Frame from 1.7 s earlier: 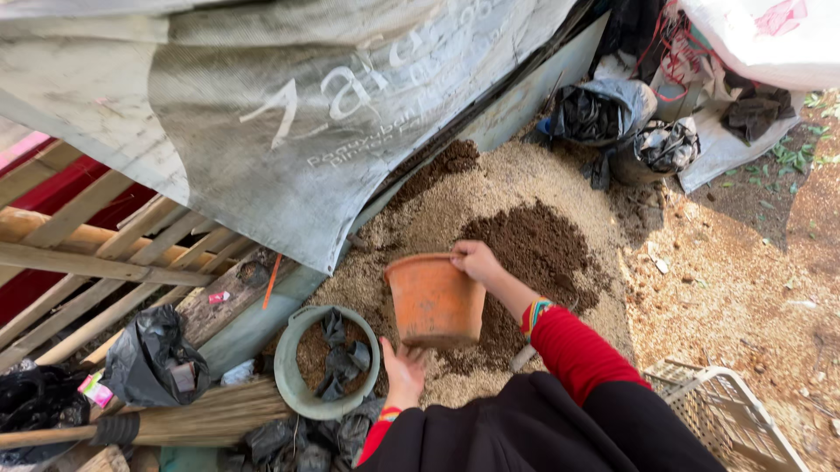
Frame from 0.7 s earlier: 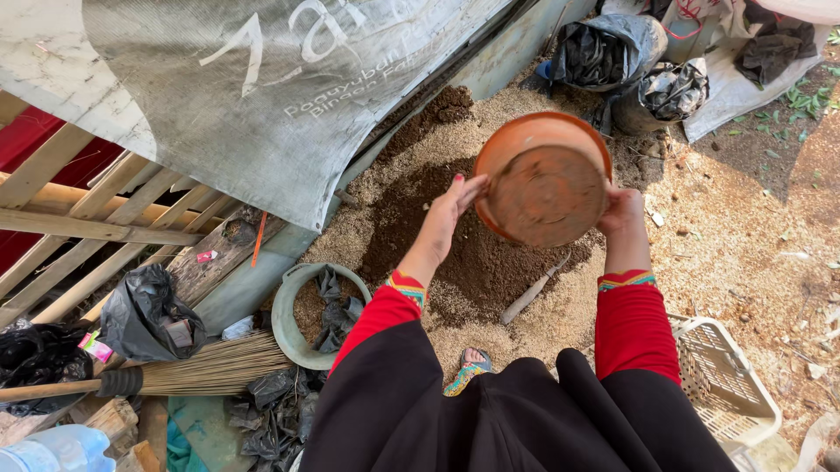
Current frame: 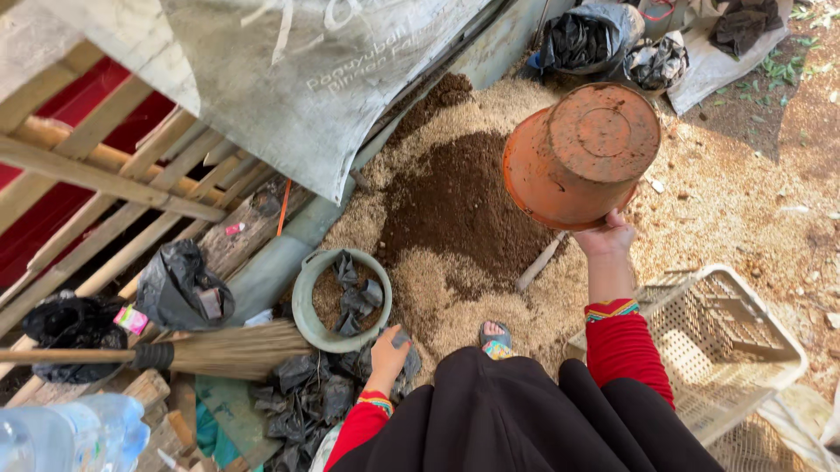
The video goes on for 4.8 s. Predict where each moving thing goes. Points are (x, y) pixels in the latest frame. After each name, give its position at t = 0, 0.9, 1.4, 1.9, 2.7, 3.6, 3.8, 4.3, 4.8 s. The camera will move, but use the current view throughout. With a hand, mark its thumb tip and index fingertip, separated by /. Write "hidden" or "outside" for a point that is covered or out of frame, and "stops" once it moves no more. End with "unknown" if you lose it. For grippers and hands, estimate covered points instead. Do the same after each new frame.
orange plastic bucket: (581, 157) (464, 377) (486, 354) (506, 326) (480, 368) (477, 362) (486, 397) (479, 386) (477, 385)
left hand: (413, 331)/(404, 318) (440, 396)/(450, 391) (462, 364)/(467, 365) (471, 401)/(486, 398) (465, 405)/(468, 406) (434, 371)/(444, 368) (451, 390)/(469, 403) (450, 366)/(459, 380) (450, 368)/(464, 379)
right hand: (613, 204)/(601, 184) (472, 444)/(460, 420) (520, 383)/(508, 374) (535, 328)/(532, 322) (502, 348)/(496, 348) (490, 328)/(485, 335) (496, 373)/(490, 380) (495, 355)/(488, 360) (491, 349)/(486, 357)

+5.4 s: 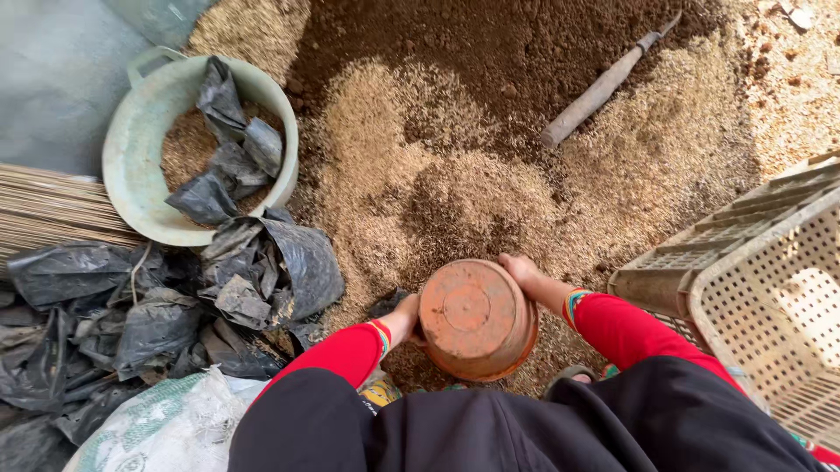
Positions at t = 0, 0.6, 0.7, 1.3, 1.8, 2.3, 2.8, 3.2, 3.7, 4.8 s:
orange plastic bucket: (475, 319) (482, 298) (497, 292) (453, 304) (475, 344) (475, 316) (472, 307) (457, 292) (462, 290) (480, 274)
small black plastic scrap: (387, 304) (398, 294) (392, 290) (370, 274) stops
left hand: (432, 289)/(451, 305) (401, 310)/(400, 274) (383, 298)/(391, 277) (413, 274)/(405, 273) (425, 321)/(429, 330) (420, 286)/(448, 298) (422, 286)/(430, 285) (412, 252)/(420, 255) (413, 258)/(421, 262) (418, 350)/(425, 321)
right hand: (498, 263)/(497, 270) (494, 232)/(495, 252) (502, 227)/(506, 247) (485, 262)/(493, 247) (479, 325)/(494, 300) (472, 284)/(478, 260) (492, 259)/(491, 264) (490, 251)/(490, 248) (427, 245)/(430, 238) (655, 276)/(650, 271)

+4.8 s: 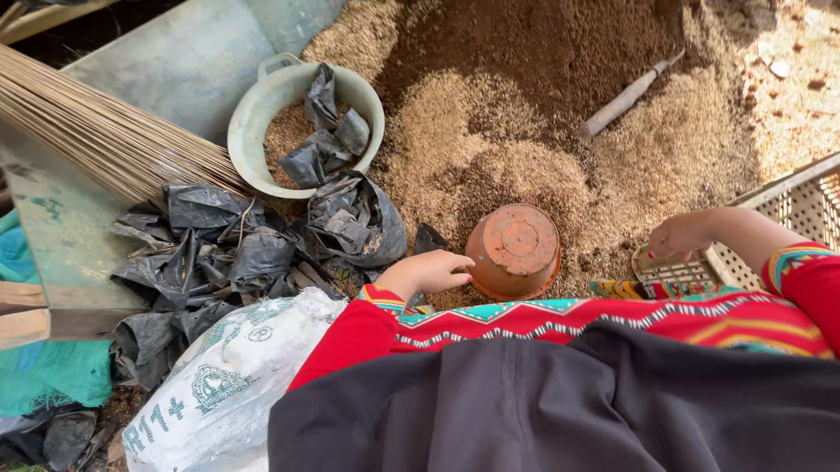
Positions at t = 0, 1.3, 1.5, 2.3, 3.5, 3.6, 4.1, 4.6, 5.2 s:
small hoe with wooden handle: (631, 94) (688, 67) (692, 43) (566, 148) (624, 65) (606, 100) (579, 162) (663, 93) (601, 171)
left hand: (467, 278)/(472, 264) (467, 191)/(463, 182) (454, 193)/(430, 190) (461, 179)/(443, 189) (485, 157)/(449, 165) (481, 166)/(453, 172) (517, 160)/(478, 151) (501, 185)/(473, 177) (500, 149)/(472, 156)
right hand: (662, 254)/(658, 256) (639, 98)/(641, 101) (656, 106)/(660, 105) (584, 204)/(589, 196) (606, 136)/(620, 127) (595, 166)/(605, 154) (598, 226)/(604, 214) (624, 138)/(629, 134) (586, 226)/(588, 215)

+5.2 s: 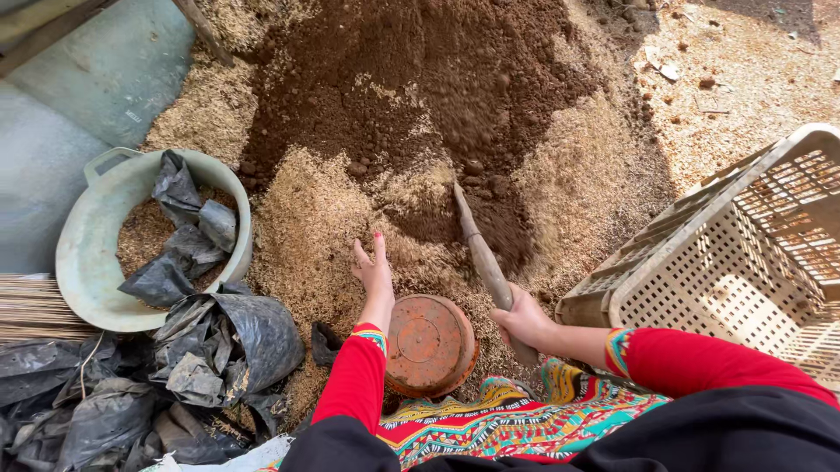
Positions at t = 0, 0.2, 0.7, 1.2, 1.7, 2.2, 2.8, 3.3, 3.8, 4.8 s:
small hoe with wooden handle: (486, 262) (468, 267) (530, 213) (476, 279) (511, 241) (547, 229) (551, 236) (520, 253) (529, 252) (533, 234)
left hand: (376, 234)/(353, 238) (372, 242)/(350, 270) (386, 242)/(358, 237) (406, 236)/(372, 214) (408, 228)/(425, 216) (437, 238)/(436, 232) (408, 216)/(405, 214) (418, 230)/(430, 209) (475, 223)/(467, 217) (427, 199)/(427, 203)
right hand: (491, 314)/(492, 297) (497, 324)/(495, 303) (512, 257)/(528, 233) (489, 334)/(491, 307) (521, 303)/(530, 283) (541, 285)/(553, 267) (543, 287)/(556, 273) (520, 309)/(530, 288) (524, 304)/(534, 286) (527, 285)/(536, 265)

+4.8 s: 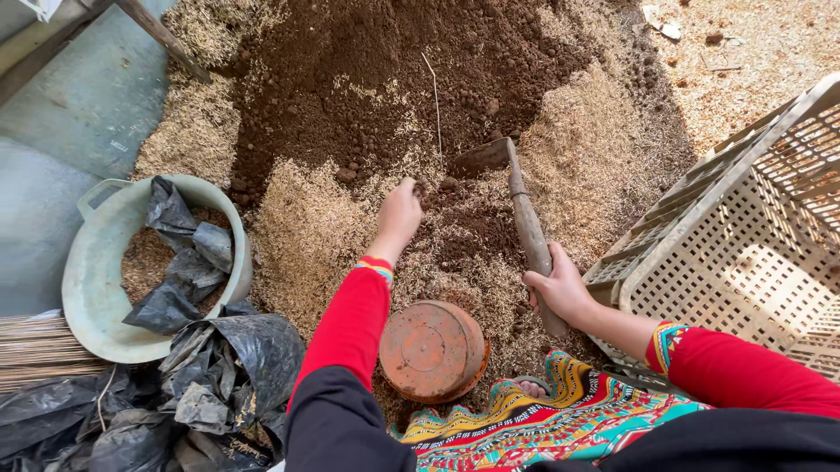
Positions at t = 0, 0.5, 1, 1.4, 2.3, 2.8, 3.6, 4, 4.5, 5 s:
small hoe with wooden handle: (528, 223) (508, 231) (533, 210) (535, 212) (545, 226) (546, 211) (535, 182) (540, 188) (511, 208) (507, 209)
left hand: (417, 195)/(418, 199) (383, 217)/(387, 211) (448, 193)/(452, 189) (453, 197)/(453, 185) (435, 173)/(426, 173) (406, 201)/(401, 187) (436, 213)/(437, 199) (475, 200)/(479, 187) (413, 211)/(412, 210) (394, 208)/(390, 220)
right hand: (525, 276)/(533, 254) (512, 279)/(521, 264) (530, 263)/(544, 243) (533, 262)/(545, 243) (542, 271)/(549, 251) (547, 268)/(556, 249) (547, 239)/(556, 217) (540, 231)/(546, 205) (525, 266)/(532, 244) (520, 270)/(528, 246)

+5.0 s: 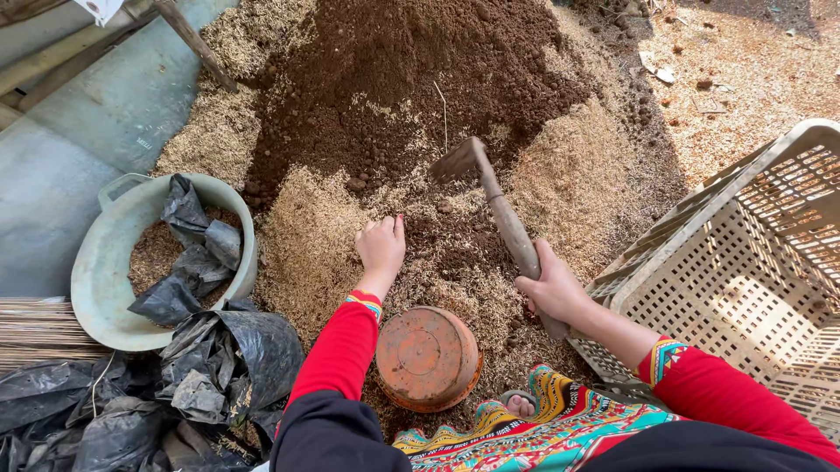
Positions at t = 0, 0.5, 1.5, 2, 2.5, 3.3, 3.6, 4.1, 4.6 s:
small hoe with wooden handle: (508, 223) (510, 220) (532, 239) (534, 241) (532, 242) (532, 243) (556, 177) (505, 135) (465, 246)
small brown soil clod: hidden hidden (423, 211) (402, 210) (409, 208) hidden hidden hidden hidden
left hand: (400, 218)/(396, 229) (365, 242)/(362, 231) (427, 215)/(424, 208) (393, 203)/(400, 199) (397, 199)/(411, 194) (507, 118)/(501, 120) (356, 239)/(359, 232) (338, 276)/(331, 296) (335, 271)/(329, 286)
right hand: (517, 282)/(527, 260) (524, 282)/(535, 251) (542, 291)/(541, 270) (541, 290)/(539, 269) (538, 290)/(537, 267) (536, 287)/(535, 264) (570, 245)/(574, 230) (483, 168)/(492, 153) (483, 293)/(485, 275)

